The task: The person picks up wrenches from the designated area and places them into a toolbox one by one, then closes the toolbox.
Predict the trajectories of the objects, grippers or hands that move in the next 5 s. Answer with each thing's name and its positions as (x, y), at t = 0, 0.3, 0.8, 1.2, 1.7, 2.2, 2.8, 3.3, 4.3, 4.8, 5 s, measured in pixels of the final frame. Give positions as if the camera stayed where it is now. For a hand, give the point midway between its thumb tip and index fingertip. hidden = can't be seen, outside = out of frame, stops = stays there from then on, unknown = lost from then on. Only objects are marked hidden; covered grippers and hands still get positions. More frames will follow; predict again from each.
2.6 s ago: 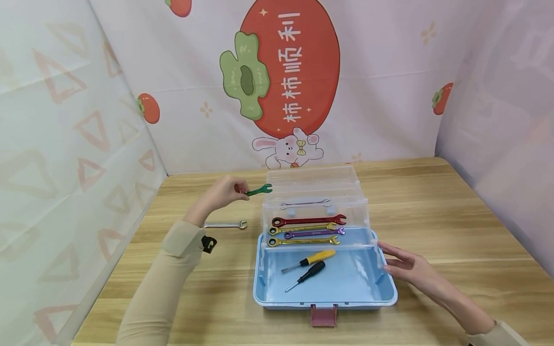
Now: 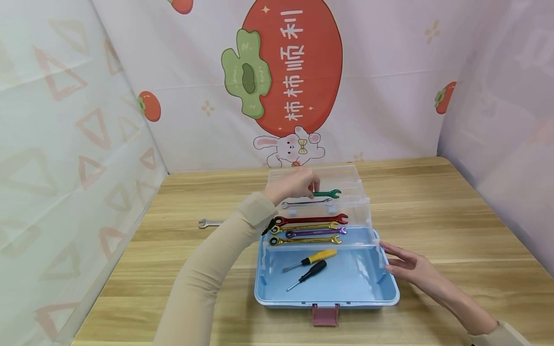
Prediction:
left hand: (317, 198) (318, 197) (317, 195) (316, 197) (317, 196) (311, 189) (284, 188) (260, 194) (236, 216) (230, 222) (230, 224)

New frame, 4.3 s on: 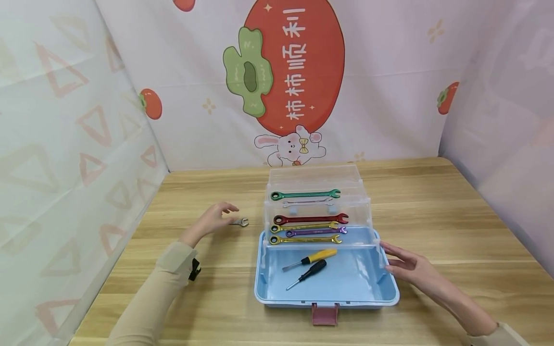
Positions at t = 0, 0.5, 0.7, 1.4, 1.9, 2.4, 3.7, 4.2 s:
silver open-end wrench: (226, 223) (226, 223) (226, 222) (226, 222) (226, 222) (226, 224) (236, 192) (246, 179)
left hand: (236, 215) (231, 221) (230, 223) (229, 224) (228, 224) (226, 227) (237, 193) (248, 181)

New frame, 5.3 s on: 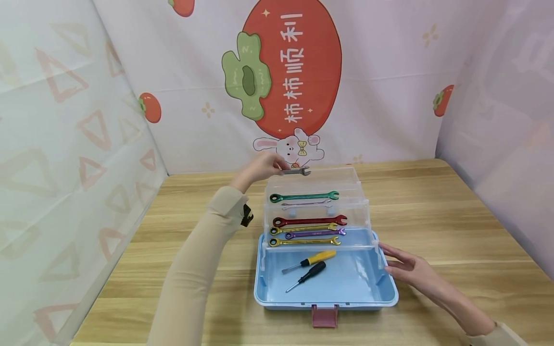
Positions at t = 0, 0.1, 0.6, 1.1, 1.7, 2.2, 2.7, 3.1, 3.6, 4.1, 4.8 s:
silver open-end wrench: (284, 172) (287, 172) (302, 175) (307, 183) stops
left hand: (287, 172) (290, 172) (306, 176) (312, 183) (313, 182) (313, 183) (300, 173) (273, 176) (254, 191) (260, 209) (264, 212)
right hand: (384, 258) (384, 258) (384, 258) (384, 258) (384, 258) (384, 258) (389, 238) (385, 215) (371, 203) (368, 204) (367, 207)

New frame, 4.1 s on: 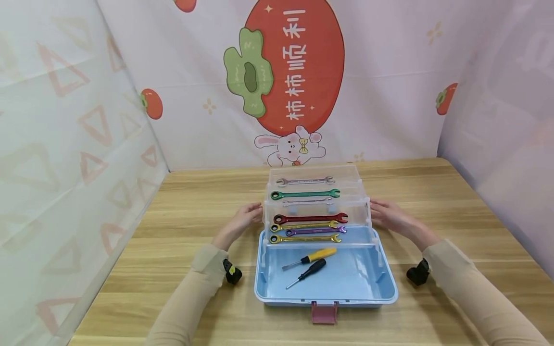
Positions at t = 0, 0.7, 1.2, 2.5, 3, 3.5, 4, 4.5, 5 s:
clear toolbox lid with blue handle: (315, 189) (315, 189) (316, 189) (318, 190) (321, 193) (326, 221) (327, 241) (327, 249) (328, 254)
left hand: (261, 207) (266, 210) (264, 206) (258, 207) (252, 210) (253, 228) (254, 240) (255, 255) (257, 266)
right hand: (369, 202) (368, 206) (365, 202) (377, 202) (387, 207) (399, 229) (397, 241) (399, 253) (400, 264)

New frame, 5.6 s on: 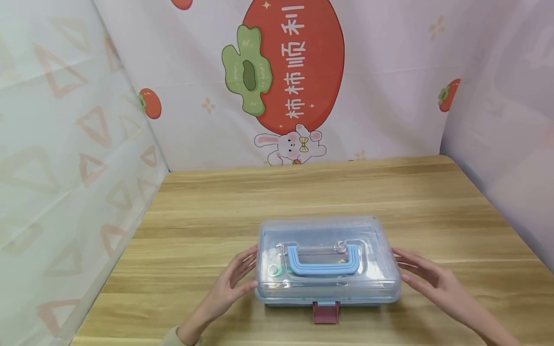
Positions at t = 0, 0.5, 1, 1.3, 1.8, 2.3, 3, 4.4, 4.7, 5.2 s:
right hand: (400, 265) (372, 271) (341, 293) (330, 310) (323, 311) (324, 305) (331, 307) (326, 312) stops

